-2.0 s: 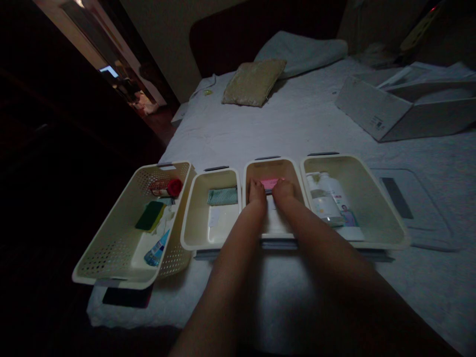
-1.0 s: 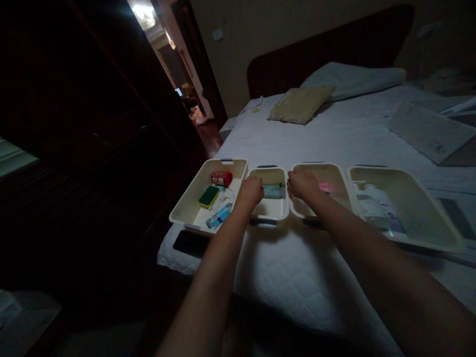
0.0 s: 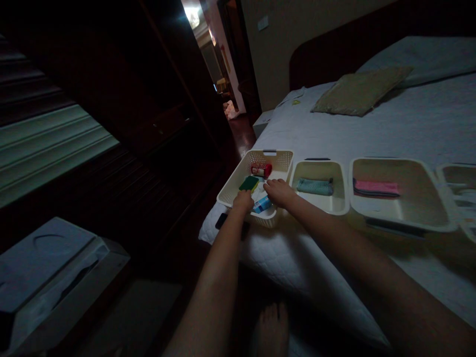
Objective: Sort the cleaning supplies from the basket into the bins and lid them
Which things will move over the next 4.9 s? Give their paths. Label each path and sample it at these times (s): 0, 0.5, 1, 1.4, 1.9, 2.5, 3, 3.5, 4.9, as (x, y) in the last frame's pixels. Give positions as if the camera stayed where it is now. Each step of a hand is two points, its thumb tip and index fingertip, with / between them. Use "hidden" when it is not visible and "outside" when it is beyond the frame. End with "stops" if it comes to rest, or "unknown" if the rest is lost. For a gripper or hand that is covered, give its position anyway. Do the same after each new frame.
green and yellow sponge: (249, 184) (249, 184) (252, 181) (251, 183) (251, 184) (254, 174) (269, 171) (294, 169) (295, 163)
left hand: (250, 198)/(250, 196) (252, 195)/(250, 192) (254, 187)/(248, 182) (255, 191)/(247, 185) (255, 191)/(247, 185) (253, 175)/(251, 175) (260, 167)/(267, 170) (272, 164)/(279, 167) (273, 160)/(281, 167)
right hand: (269, 192)/(266, 190) (260, 190)/(258, 190) (264, 184)/(263, 182) (264, 184)/(262, 185) (265, 185)/(263, 185) (261, 178)/(260, 169) (272, 168)/(274, 153) (294, 167)/(307, 162) (306, 176)/(301, 173)

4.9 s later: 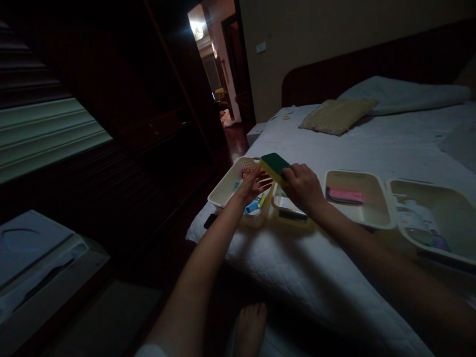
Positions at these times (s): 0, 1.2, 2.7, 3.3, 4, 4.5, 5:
green and yellow sponge: (277, 169) (289, 185) (294, 184) (299, 183) (299, 184) (298, 187) (298, 187)
left hand: (260, 164)/(266, 171) (285, 186)/(283, 179) (283, 182)/(278, 179) (291, 193)/(291, 176) (294, 184)/(296, 185) (293, 188)/(295, 191) unknown
right hand: (285, 179)/(282, 177) (291, 172)/(296, 168) (304, 192)/(304, 178) (311, 192)/(309, 181) (305, 186)/(303, 184) (302, 189)/(300, 192) (303, 188)/(302, 192)

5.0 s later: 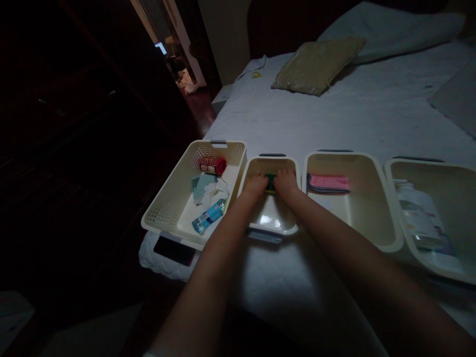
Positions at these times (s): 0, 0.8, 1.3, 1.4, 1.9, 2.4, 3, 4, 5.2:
green and yellow sponge: (271, 182) (269, 183) (265, 195) stops
clear bottle with blue cap and label: (210, 216) (210, 216) (210, 216) (210, 216) (210, 216) (210, 216) (210, 216) (210, 216) (207, 227)
right hand: (277, 181)/(277, 184) (277, 182)/(279, 182) (266, 183)/(268, 181) (258, 184)/(259, 179) (208, 204)/(212, 188) (207, 213)/(209, 202) (207, 213)/(206, 207) (207, 212)/(207, 209) (209, 217)/(211, 217)

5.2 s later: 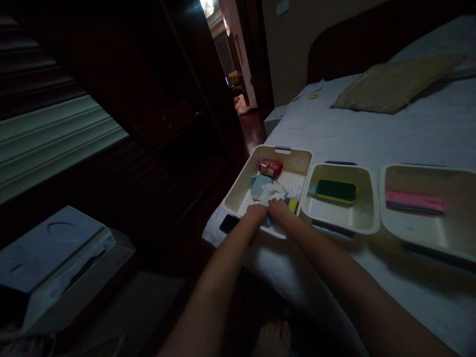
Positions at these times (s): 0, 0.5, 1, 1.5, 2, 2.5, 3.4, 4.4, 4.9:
clear bottle with blue cap and label: (269, 217) (269, 200) (277, 185) (309, 193) (327, 193) (369, 214) (412, 207) (427, 222) (471, 231)
left hand: (266, 217)/(265, 215) (259, 199)/(263, 199) (268, 179)/(271, 179) (306, 204)/(298, 182) (322, 200)/(308, 186) (342, 219)/(328, 195) (347, 212)/(330, 190) (359, 219)/(351, 201) (365, 216)/(357, 196)
right hand: (271, 209)/(270, 210) (268, 198)/(266, 196) (283, 181)/(268, 175) (303, 188)/(283, 183) (337, 146)/(344, 127) (323, 171)/(316, 167) (342, 173)/(344, 163) (370, 150)/(346, 156) (372, 159)/(349, 158)

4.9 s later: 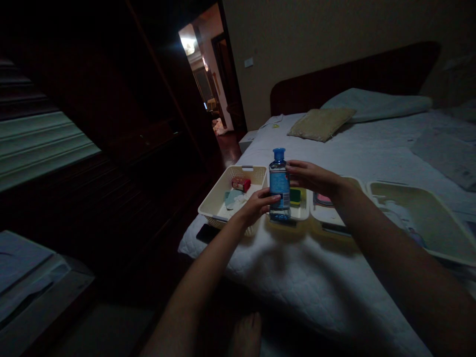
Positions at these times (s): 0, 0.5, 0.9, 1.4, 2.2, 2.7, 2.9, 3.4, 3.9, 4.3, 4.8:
left hand: (281, 199)/(283, 191) (286, 204)/(285, 196) (285, 197)/(273, 185) (290, 193)/(274, 186) (279, 190)/(273, 187) (277, 194)/(280, 189) (276, 195)/(280, 191) (272, 192)/(273, 190) (290, 203)/(281, 193) (285, 202)/(278, 193) (286, 197)/(280, 194)
right hand: (282, 168)/(275, 169) (279, 179)/(275, 174) (275, 176)/(279, 168) (269, 173)/(283, 165) (280, 164)/(281, 166) (276, 167)/(274, 169) (276, 168)/(276, 168) (273, 174)/(282, 168) (276, 174)/(288, 167) (270, 174)/(282, 166) (272, 168)/(283, 164)

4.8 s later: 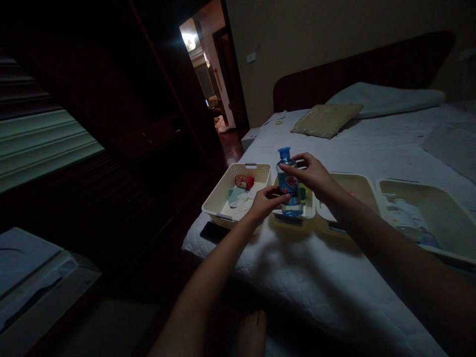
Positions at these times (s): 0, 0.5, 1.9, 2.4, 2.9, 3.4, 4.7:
clear bottle with blue cap and label: (289, 184) (287, 184) (287, 184) (287, 185) (290, 181) (294, 182) (295, 196)
left hand: (293, 195)/(286, 192) (284, 195)/(283, 191) (289, 206)/(282, 197) (288, 206)/(281, 198) (294, 201)/(285, 194) (297, 200)/(290, 194) (301, 204)/(297, 207)
right hand: (278, 165)/(289, 161) (280, 161)/(281, 165) (287, 169)/(288, 164) (287, 169)/(287, 165) (290, 167)/(291, 162) (293, 169)/(293, 166) (291, 182)/(293, 182)

